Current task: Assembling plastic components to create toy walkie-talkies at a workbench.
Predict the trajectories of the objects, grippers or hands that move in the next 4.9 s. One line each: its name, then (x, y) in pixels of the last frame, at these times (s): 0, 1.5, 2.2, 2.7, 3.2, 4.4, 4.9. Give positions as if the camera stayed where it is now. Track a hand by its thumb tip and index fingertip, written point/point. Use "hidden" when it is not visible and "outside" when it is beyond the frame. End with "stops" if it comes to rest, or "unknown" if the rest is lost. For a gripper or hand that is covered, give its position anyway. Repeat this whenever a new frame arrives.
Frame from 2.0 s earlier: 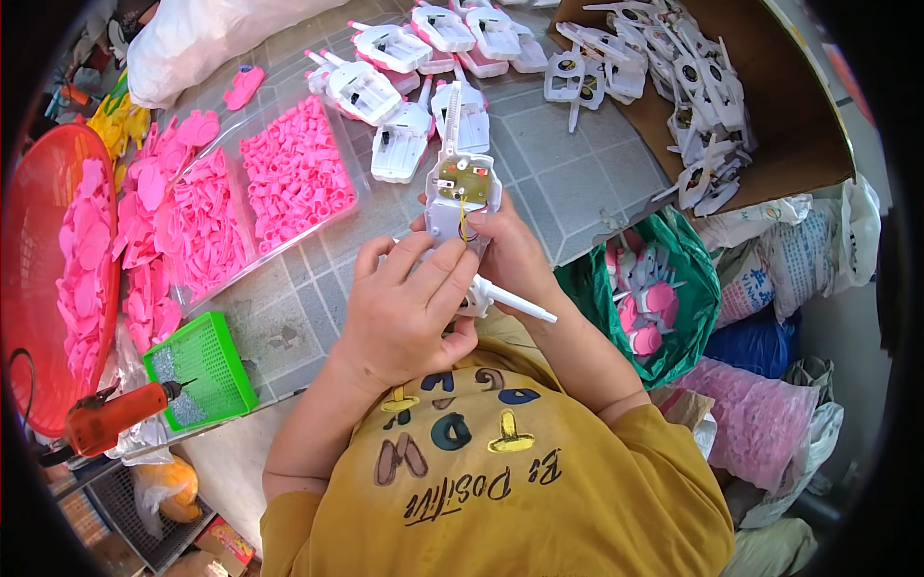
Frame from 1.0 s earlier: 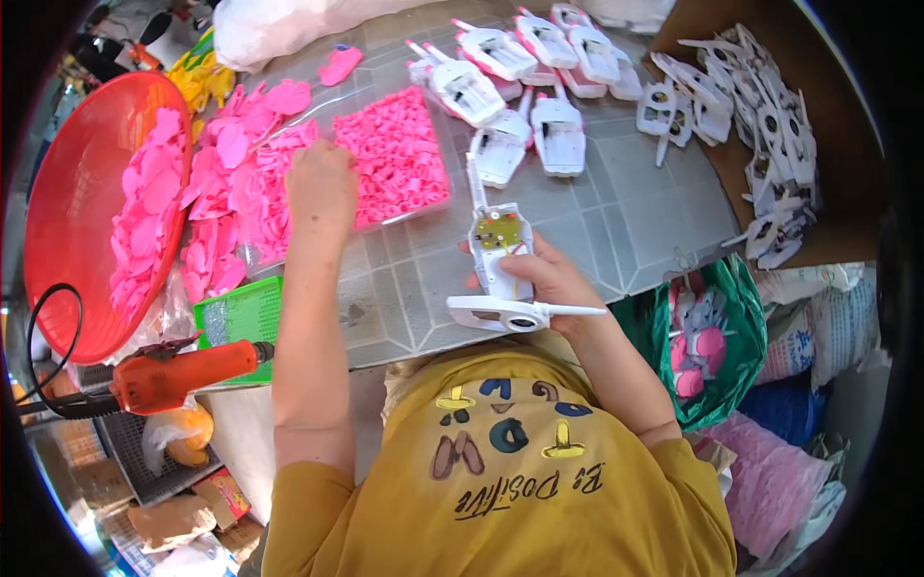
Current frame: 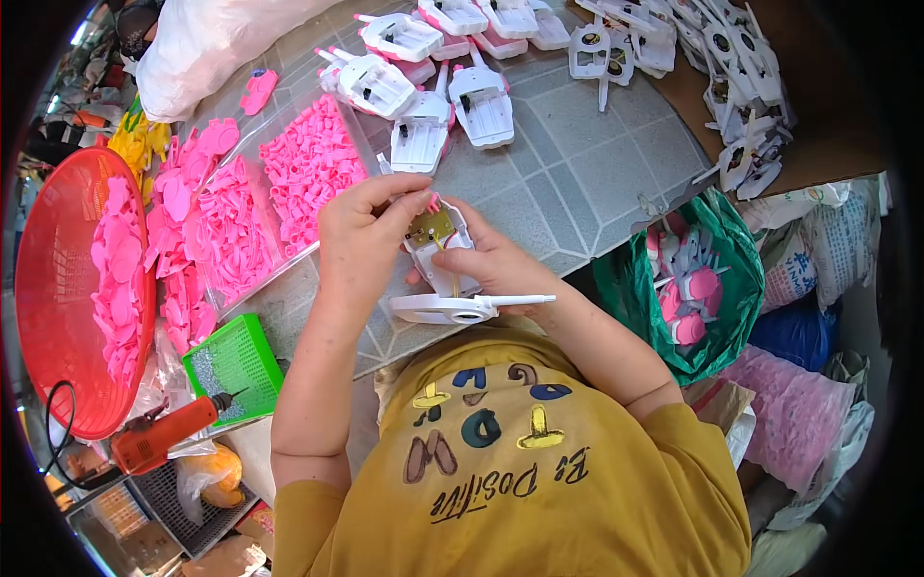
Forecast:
white walkie-talkie body with circuit board: (440, 245) (444, 251) (470, 207) (456, 209) (453, 217) (453, 224) (457, 228)
white front shell with speaker: (445, 309) (453, 309) (461, 269) (447, 269) (449, 278) (445, 285) (453, 291)
small pink knob: (432, 201) (440, 207) (478, 158) (463, 158) (456, 164) (456, 173) (458, 178)
pink side button: hidden hidden hidden (225, 231) (404, 228) (413, 214) (420, 219)
left hand: (418, 195)/(420, 180) (417, 199)/(420, 184) (242, 227)/(228, 217) (239, 235)/(233, 220) (395, 237)/(387, 197) (409, 217)/(400, 179) (411, 223)/(401, 190)
right hand: (436, 259)/(423, 200) (450, 267)/(430, 214) (473, 220)/(449, 177) (456, 221)/(435, 178) (453, 227)/(434, 182) (447, 236)/(430, 187) (451, 248)/(434, 188)

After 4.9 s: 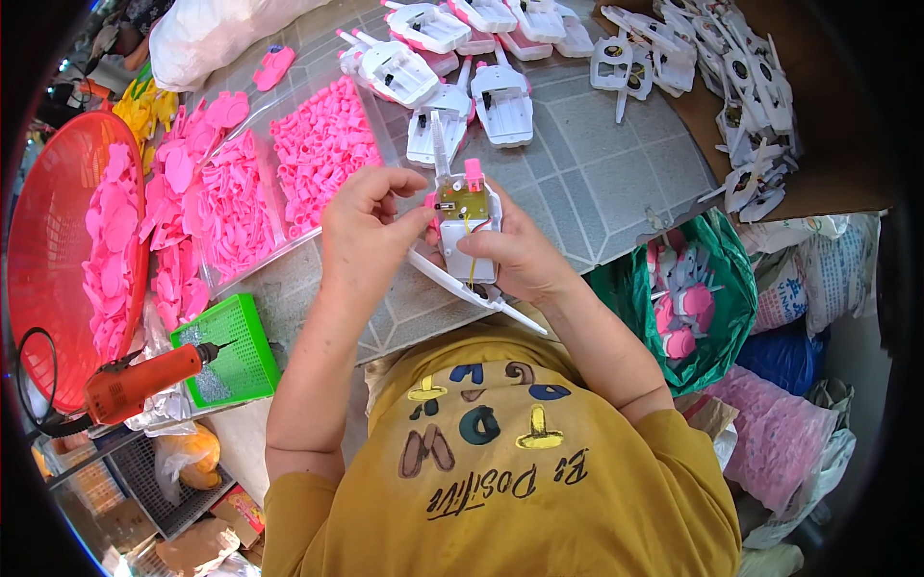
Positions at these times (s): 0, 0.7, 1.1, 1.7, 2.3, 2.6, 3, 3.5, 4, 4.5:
white walkie-talkie body with circuit board: (468, 224) (467, 228) (465, 229) (476, 219) (490, 207) (485, 206) (470, 204) (461, 207) (463, 218) (494, 217)
white front shell with speaker: (459, 286) (467, 294) (464, 294) (477, 292) (446, 246) (443, 236) (434, 223) (432, 222) (447, 222) (486, 221)
small pink knob: (474, 173) (467, 175) (464, 176) (485, 164) (500, 153) (484, 157) (456, 164) (446, 166) (460, 176) (538, 168)
pink side button: (432, 211) hidden hidden (443, 202) (460, 185) (456, 185) hidden hidden hidden (475, 175)
left hand: (422, 214)/(415, 180) (430, 204)/(426, 194) (425, 206)/(424, 197) (443, 294)/(472, 258) (468, 290)/(431, 218) (457, 260)/(427, 201) (444, 255)/(427, 204) (447, 254)/(426, 206) (466, 269)/(431, 209) (489, 272)/(438, 203)
right hand: (461, 243)/(448, 181) (458, 241)/(447, 181) (456, 244)/(444, 188) (471, 228)/(449, 191) (480, 204)/(485, 154) (472, 209)/(476, 157) (453, 216)/(460, 170) (450, 215)/(455, 173) (457, 220)/(460, 179) (509, 171)/(488, 162)

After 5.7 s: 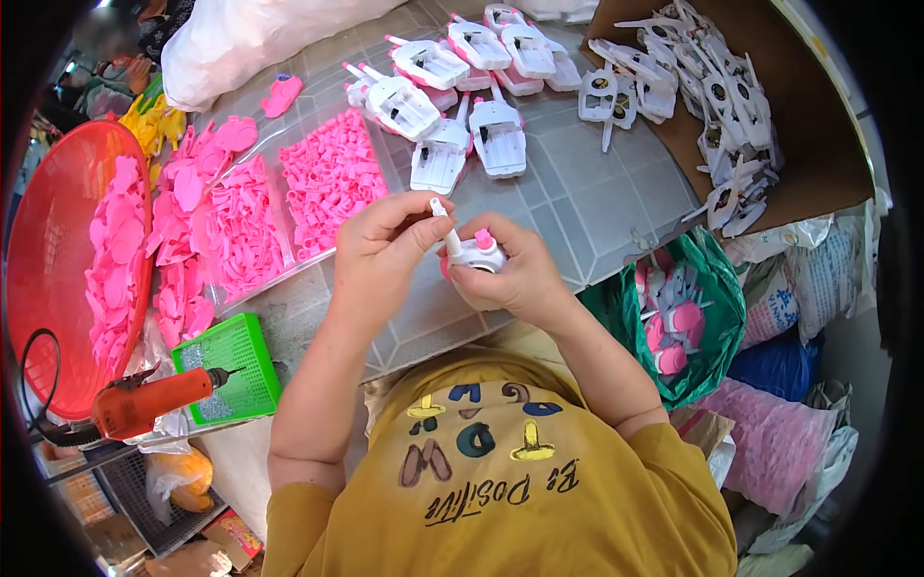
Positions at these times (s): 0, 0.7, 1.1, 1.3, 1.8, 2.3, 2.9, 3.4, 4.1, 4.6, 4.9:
white walkie-talkie body with circuit board: (478, 257) (466, 277) (467, 276) (469, 277) (467, 278) (469, 280) (484, 295) (490, 327) (496, 368) (473, 411) (460, 420)
white front shell with speaker: (475, 261) (466, 277) (467, 276) (469, 277) (467, 278) (469, 280) hidden hidden (496, 371) (474, 413) (472, 410)
pink antenna cap: hidden hidden hidden hidden (410, 180) (416, 186) (429, 239) (433, 274) (436, 311) (395, 377) (396, 376)
left hand: (438, 222)/(441, 205) (376, 174)/(371, 166) (340, 121)/(338, 111) (350, 121)/(352, 110) (394, 176)/(403, 168) (404, 185)/(413, 178) (408, 240)/(418, 220) (414, 278)/(425, 259) (418, 311)/(432, 296) (417, 293)/(450, 303) (416, 322)/(438, 338)
right hand: (450, 273)/(455, 251) (434, 210)/(420, 205) (431, 215)/(421, 222) (430, 215)/(420, 222) (431, 215)/(408, 205) (432, 216)/(409, 208) (452, 279)/(433, 250) (455, 302)/(448, 267) (449, 331)/(434, 322) (426, 409)/(421, 392) (419, 419)/(416, 405)

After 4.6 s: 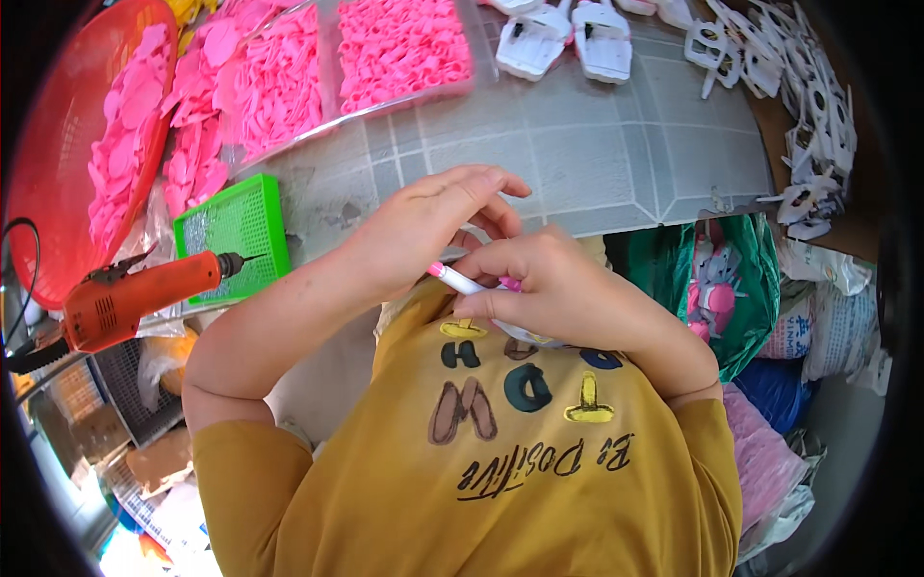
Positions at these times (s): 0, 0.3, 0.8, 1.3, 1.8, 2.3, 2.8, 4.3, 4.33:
white walkie-talkie body with circuit board: (523, 329) (503, 336) (521, 318) (570, 290) (603, 232) (615, 117) (582, 145) (618, 125) (616, 127)
white front shell with speaker: (523, 332) (522, 328) (521, 321) (576, 287) (604, 233) (583, 126) (569, 137) hidden hidden
small pink knob: hidden hidden hidden hidden hidden (631, 94) (600, 121) (571, 91) (560, 97)
pink side button: hidden hidden hidden (546, 272) (581, 196) (560, 84) hidden (638, 134) (633, 137)
pink antenna cap: (436, 268) (438, 267) (440, 264) (571, 177) (639, 119) (641, 30) (596, 49) (613, 40) (585, 42)
pink flip cover: hidden hidden hidden hidden (236, 81) (546, 174) (547, 166) hidden hidden
left hand: (490, 170)/(520, 194) (479, 204)/(497, 231) (480, 162)/(503, 187) (214, 147)/(208, 151) (210, 101)/(208, 71) (500, 161)/(532, 101) (523, 173)/(549, 98) (566, 164)/(551, 98) (567, 160)/(550, 90)
right hand: (467, 316)/(464, 293) (453, 326)/(452, 308) (457, 302)/(450, 286) (583, 226)/(550, 197) (640, 207)/(603, 160) (681, 102)/(587, 60) (550, 162)/(551, 94) (585, 149)/(599, 92) (572, 153)/(594, 94)

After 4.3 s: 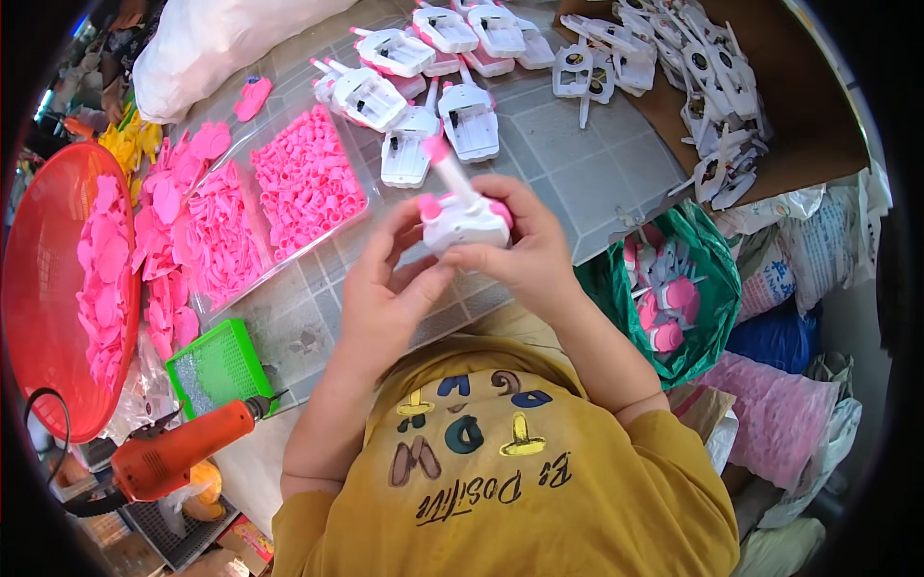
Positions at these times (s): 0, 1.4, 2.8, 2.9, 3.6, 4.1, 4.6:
white walkie-talkie body with circuit board: (466, 226) (449, 271) (424, 117) (428, 105) stops
pink side button: (501, 215) (458, 266) hidden hidden hidden hidden hidden
pink antenna cap: (436, 149) (328, 254) hidden hidden hidden hidden hidden
white walkie-talkie back shell: hidden hidden hidden hidden (617, 41) (636, 95) (611, 149)
left hand: (447, 260)/(420, 203) (420, 282)/(419, 252) (431, 296)/(433, 287) (433, 296)/(434, 287) (436, 306)/(439, 299) (452, 302)/(456, 293) (462, 309)/(465, 302)
right hand: (451, 252)/(459, 190) (443, 304)/(450, 250) (416, 71)/(441, 78) (412, 72)/(436, 79) (624, 57)/(628, 45) (638, 132)/(650, 121) (614, 170)/(625, 153)

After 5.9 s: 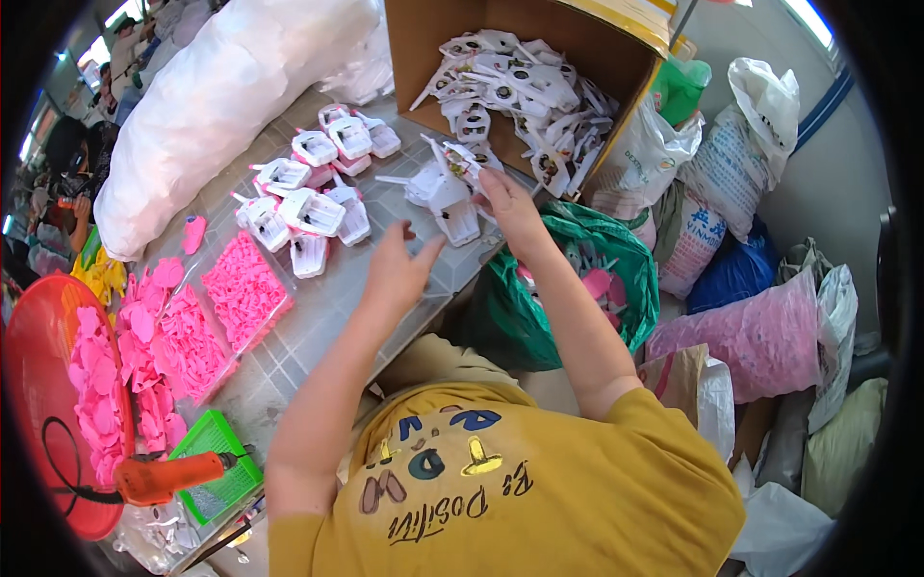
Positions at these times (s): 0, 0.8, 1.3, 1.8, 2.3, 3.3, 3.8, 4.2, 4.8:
white walkie-talkie body with circuit board: (466, 166) (520, 199) (538, 182) (432, 204) (344, 259) (360, 247) (356, 251) (356, 253) (357, 262)
white front shell with speaker: hidden hidden hidden (387, 226) (313, 281) (342, 302) (368, 310) (368, 309) (376, 312)
white walkie-talkie back shell: (455, 215) (411, 141) (454, 134) (420, 159) stops
white front shell with speaker: hidden (476, 197) (475, 195) (449, 178) stops
left hand: (437, 243)/(406, 225) (390, 132)/(392, 134) (438, 125)/(443, 125) (387, 210)/(389, 197) (345, 276)/(317, 263) (351, 295)/(318, 249) (338, 309)/(342, 279) (338, 313)/(345, 286) (354, 324)/(358, 293)
right hand: (485, 172)/(476, 170) (531, 219)/(526, 201) (571, 196)/(528, 181) (447, 218)/(415, 193) (366, 283)/(339, 231) (362, 235)/(337, 248) (350, 257)/(339, 237) (352, 252)/(339, 245) (350, 270)/(340, 255)

